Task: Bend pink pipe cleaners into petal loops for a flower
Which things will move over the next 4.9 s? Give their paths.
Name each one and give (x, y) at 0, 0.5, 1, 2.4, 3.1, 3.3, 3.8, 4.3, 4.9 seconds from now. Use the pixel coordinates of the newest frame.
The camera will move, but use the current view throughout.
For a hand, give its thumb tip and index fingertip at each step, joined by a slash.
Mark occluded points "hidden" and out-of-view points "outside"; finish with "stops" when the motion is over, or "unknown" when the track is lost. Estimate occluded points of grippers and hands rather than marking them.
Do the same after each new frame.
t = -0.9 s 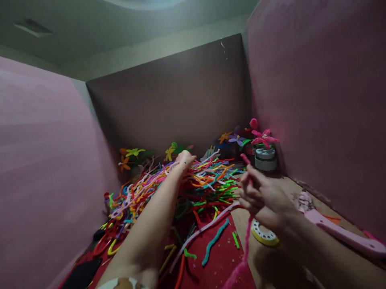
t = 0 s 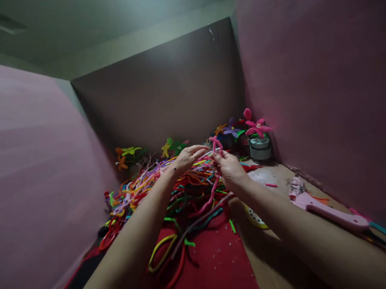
bunch of hot pink pipe cleaners: (214, 186) (252, 201) (242, 194) (230, 171) (244, 192) (243, 192) (240, 199) (238, 201) (242, 201)
left hand: (207, 153)/(209, 153) (196, 156)/(195, 161) (197, 149)/(198, 154) (206, 163)/(204, 168) (192, 145)/(195, 146) (214, 168)/(217, 175) (243, 207)/(246, 220) (225, 225)/(216, 239) (154, 182)/(156, 181)
right hand: (211, 151)/(214, 154) (253, 146)/(259, 152) (237, 155)/(235, 155) (223, 144)/(227, 147) (240, 159)/(240, 161) (241, 159)/(241, 161) (246, 158)/(245, 164) (247, 163)/(245, 162) (243, 171)/(243, 167)

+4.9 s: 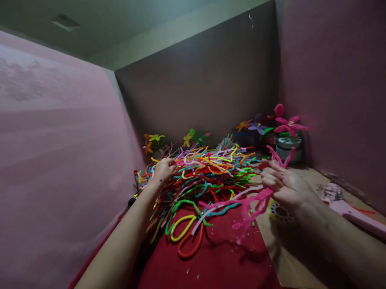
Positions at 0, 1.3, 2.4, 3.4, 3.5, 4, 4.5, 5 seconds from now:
bunch of hot pink pipe cleaners: (265, 195) (209, 201) (245, 190) (257, 201) (259, 203) (256, 208) (245, 205) (266, 218)
left hand: (177, 166)/(179, 165) (190, 159)/(192, 159) (222, 164)/(230, 165) (253, 231)/(247, 240) (243, 227)/(240, 243) (235, 245)/(227, 261) (246, 225)/(240, 238) (252, 252)/(250, 265)
right hand: (269, 166)/(271, 162) (210, 165)/(209, 166) (242, 163)/(245, 170) (273, 161)/(282, 169) (276, 159)/(287, 167) (279, 158)/(288, 163) (240, 189)/(238, 190) (267, 172)/(283, 181)

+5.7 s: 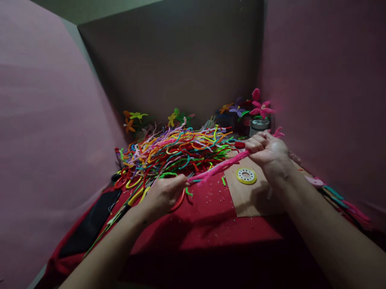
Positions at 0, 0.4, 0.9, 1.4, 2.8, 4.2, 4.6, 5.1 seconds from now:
bunch of hot pink pipe cleaners: (229, 163) (223, 167) (232, 163) (197, 168) (204, 172) stops
hot pink pipe cleaner: hidden hidden hidden hidden (192, 150) (202, 170) (202, 168) (202, 172)
left hand: (181, 185)/(180, 190) (216, 173)/(212, 153) (214, 180)/(212, 184) (182, 178)/(180, 181) (179, 157)/(178, 158) (196, 175)/(198, 172) (192, 169)/(193, 167) (192, 169)/(193, 173)
right hand: (264, 131)/(269, 140) (248, 133)/(246, 144) (261, 130)/(265, 140) (278, 131)/(283, 137) (203, 172)/(198, 165) (224, 151)/(224, 149) (218, 156)/(218, 155) (215, 157)/(217, 156)

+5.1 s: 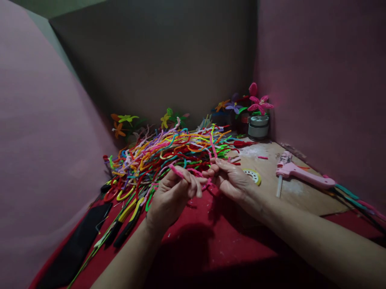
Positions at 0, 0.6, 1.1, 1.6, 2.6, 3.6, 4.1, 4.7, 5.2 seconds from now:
hot pink pipe cleaner: (200, 180) (194, 171) (200, 173) (202, 168) (203, 172) (199, 167) (198, 169) (197, 167) (195, 167)
left hand: (188, 179)/(189, 184) (170, 165)/(172, 166) (184, 153)/(193, 158) (193, 148)/(197, 151) (200, 160)/(199, 164) (205, 169)/(206, 172) (203, 163)/(202, 166) (203, 167)/(201, 169) (201, 166)/(199, 170)
right hand: (214, 161)/(217, 159) (210, 166)/(208, 168) (211, 167)/(207, 171) (205, 174)/(208, 183) (205, 175)/(210, 186) (204, 178)/(206, 188) (206, 180)/(203, 184) (207, 176)/(204, 182) (204, 179)/(204, 182)

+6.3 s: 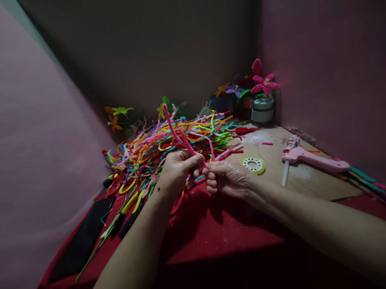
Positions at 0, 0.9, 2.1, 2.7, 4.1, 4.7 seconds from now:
hot pink pipe cleaner: (193, 153) (197, 150) (203, 153) (202, 161) (209, 150) (206, 160)
left hand: (205, 157)/(203, 164) (205, 155)/(203, 158) (204, 162)/(205, 164) (206, 169)/(202, 175) (204, 160)/(205, 158) (201, 161)/(201, 165)
right hand: (205, 169)/(204, 172) (205, 166)/(206, 172) (208, 167)/(211, 171) (212, 173)/(209, 177) (209, 160)/(213, 168) (217, 148)/(212, 152)

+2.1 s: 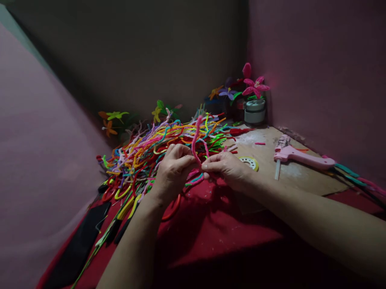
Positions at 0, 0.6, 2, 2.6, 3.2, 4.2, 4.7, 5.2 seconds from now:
hot pink pipe cleaner: (196, 156) (196, 164) (201, 153) (199, 162) (201, 169) (199, 170) (203, 170) (205, 171)
left hand: (198, 164)/(199, 166) (200, 172)/(195, 177) (197, 162)/(198, 160) (194, 163)/(195, 168) (194, 164)/(196, 167) (199, 166)/(199, 171) (201, 162)/(200, 167) (203, 167)/(203, 169)
right hand: (202, 169)/(205, 173) (205, 175)/(203, 179) (201, 162)/(206, 170) (209, 151)/(204, 154) (207, 171)/(201, 178) (201, 175)/(204, 180) (202, 172)/(200, 179) (202, 178)/(204, 183)

